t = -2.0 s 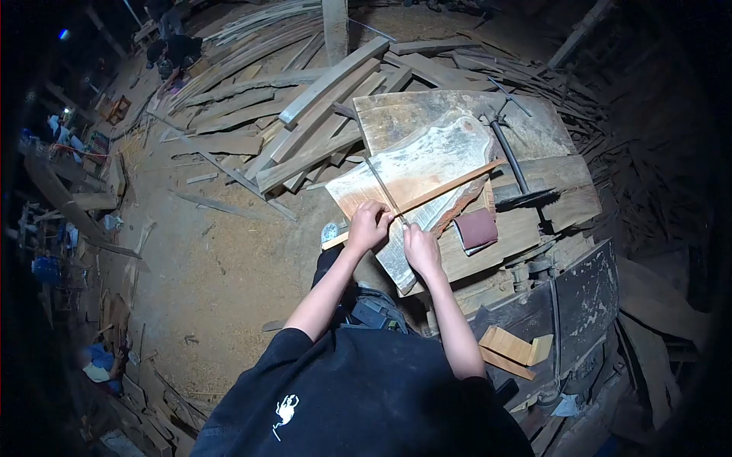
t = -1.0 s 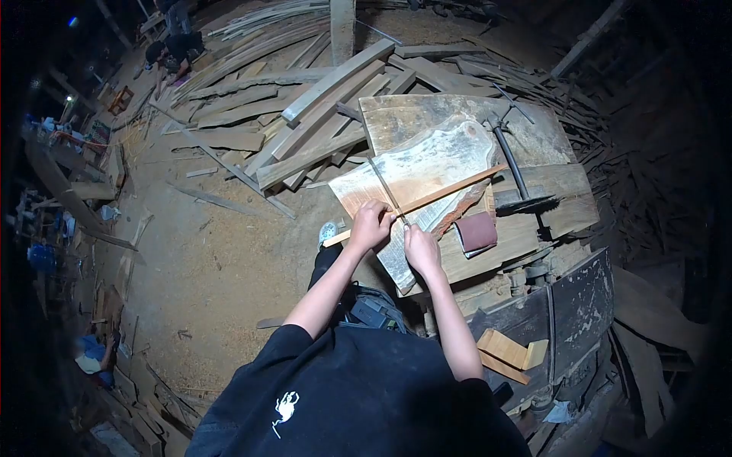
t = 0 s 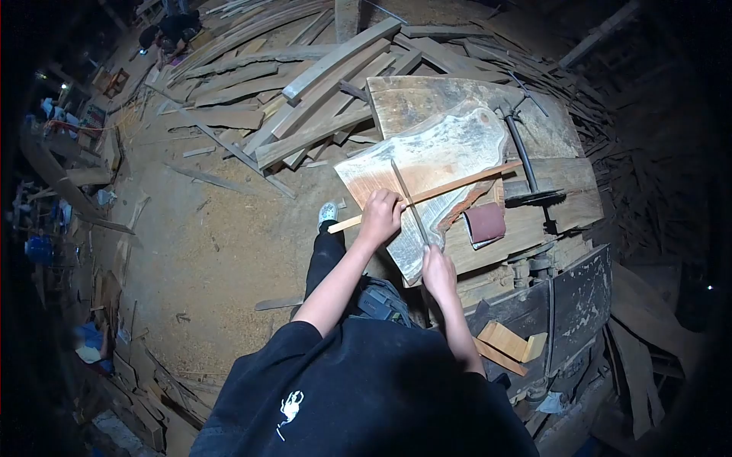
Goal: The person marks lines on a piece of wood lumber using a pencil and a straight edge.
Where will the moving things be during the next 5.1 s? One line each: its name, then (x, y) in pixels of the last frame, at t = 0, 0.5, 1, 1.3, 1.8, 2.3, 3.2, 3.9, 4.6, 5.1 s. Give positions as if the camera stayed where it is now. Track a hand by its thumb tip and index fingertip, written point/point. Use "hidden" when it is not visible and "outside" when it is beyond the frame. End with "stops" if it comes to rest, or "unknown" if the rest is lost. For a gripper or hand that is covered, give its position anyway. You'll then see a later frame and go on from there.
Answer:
long thin wooden strip: (427, 194) (429, 194) (434, 193) (433, 193) (434, 192) (435, 193) (424, 186) (441, 209) stops
long metal file: (413, 209) (430, 263) (405, 183) (403, 186) (403, 185) (403, 184) (428, 253) (425, 221) (412, 208) (410, 208)
left hand: (401, 205)/(398, 200) (402, 204)/(397, 201) (403, 205)/(399, 201) (403, 206)/(398, 201) (403, 205)/(397, 200) (406, 206)/(399, 202) (401, 202)/(394, 197) (406, 222)/(399, 212) stops
right hand: (426, 248)/(430, 254) (439, 307)/(440, 309) (418, 216)/(421, 224) (417, 216)/(420, 226) (416, 217)/(420, 224) (417, 218)/(420, 224) (441, 294)/(439, 299) (435, 267)/(433, 270) (422, 248)/(424, 254) (422, 248)/(424, 254)

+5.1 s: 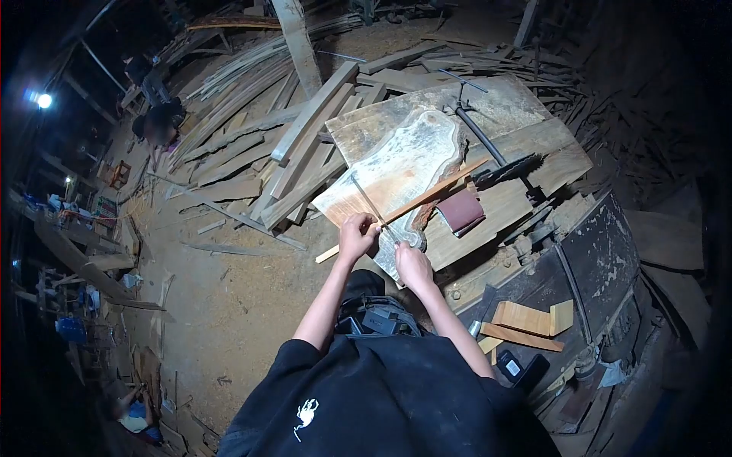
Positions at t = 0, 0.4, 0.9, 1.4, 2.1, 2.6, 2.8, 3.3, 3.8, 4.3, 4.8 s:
long metal file: (377, 215) (377, 214) (381, 223) (407, 249) (374, 205) (371, 207) (371, 206) (366, 205) (367, 206) (406, 256) (390, 223)
right hand: (397, 246)/(404, 253) (397, 247)/(404, 252) (407, 257)/(411, 258) (425, 290)/(428, 293) (391, 238)/(398, 244) (390, 238)/(397, 244) (390, 238)/(397, 244) (393, 236)/(396, 239) (393, 234)/(397, 237) (429, 293)/(434, 297) (409, 262)/(413, 265)

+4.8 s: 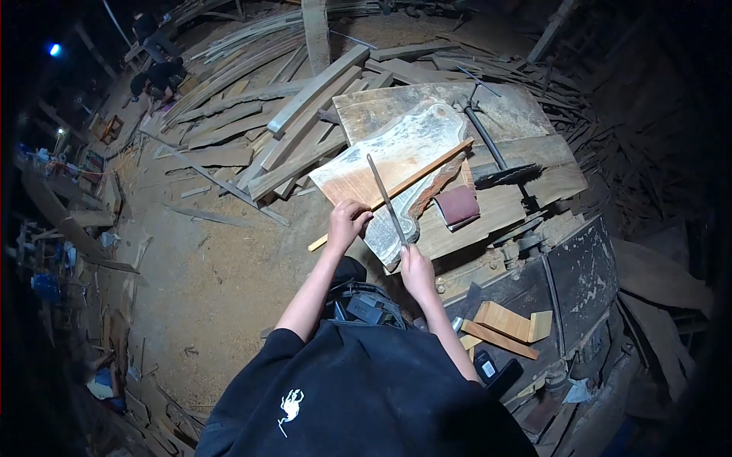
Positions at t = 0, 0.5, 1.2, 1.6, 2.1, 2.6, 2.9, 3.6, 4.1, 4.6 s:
long metal file: (389, 206) (369, 191) (368, 194) (368, 195) (369, 193) (368, 193) (367, 192) (363, 191) (378, 209) (410, 259)
right hand: (403, 248)/(405, 252) (391, 225)/(396, 232) (389, 226)/(395, 232) (389, 225)/(395, 232) (389, 226)/(395, 232) (389, 226)/(395, 232) (389, 224)/(395, 231) (386, 219)/(391, 225) (397, 245)/(403, 249) (425, 301)/(429, 307)

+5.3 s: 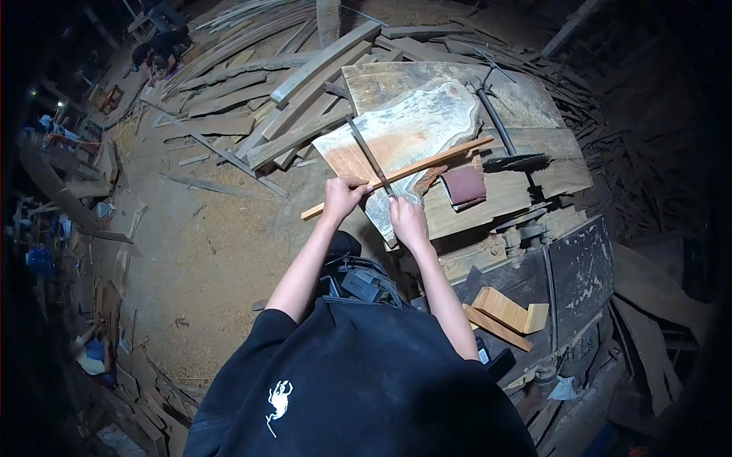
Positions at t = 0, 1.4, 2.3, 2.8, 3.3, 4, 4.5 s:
long metal file: (374, 163) (365, 164) (367, 162) (405, 234) (383, 164) (368, 158) (366, 157)
right hand: (392, 199)/(396, 208) (387, 195)/(392, 202) (385, 199)/(392, 205) (424, 279)/(429, 285) (398, 210)/(400, 217) (384, 192)/(388, 201) (383, 193)/(388, 201)

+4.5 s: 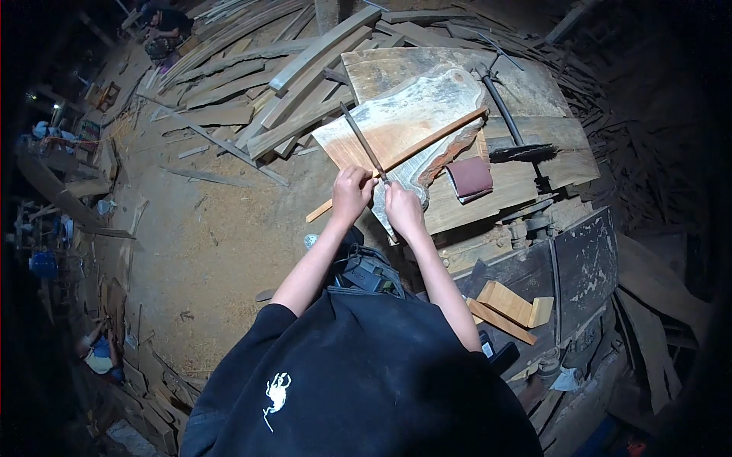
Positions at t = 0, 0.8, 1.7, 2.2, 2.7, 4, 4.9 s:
long metal file: (368, 149) (367, 149) (366, 151) (367, 153) (366, 151) (367, 149) (376, 165)
right hand: (387, 186)/(392, 194) (386, 186)/(392, 193) (386, 187)/(391, 194) (385, 188)/(391, 193) (386, 189)/(392, 195) (388, 185)/(394, 191) (400, 210)/(409, 219)

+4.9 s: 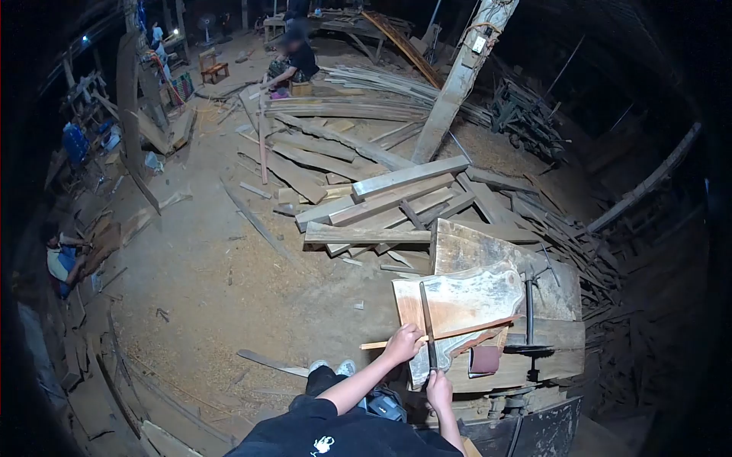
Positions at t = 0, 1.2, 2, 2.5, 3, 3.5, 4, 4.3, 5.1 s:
long metal file: (430, 332) (431, 335) (428, 328) (429, 336) (433, 343) (432, 350) (428, 332) (431, 348) (428, 330)
right hand: (432, 371)/(433, 378) (437, 375)/(439, 380) (432, 365)/(434, 371) (432, 376)/(433, 382) (434, 384)/(435, 387) (437, 391)/(438, 395) (434, 371)/(437, 375) (435, 390)/(437, 395) (431, 368)/(433, 372)

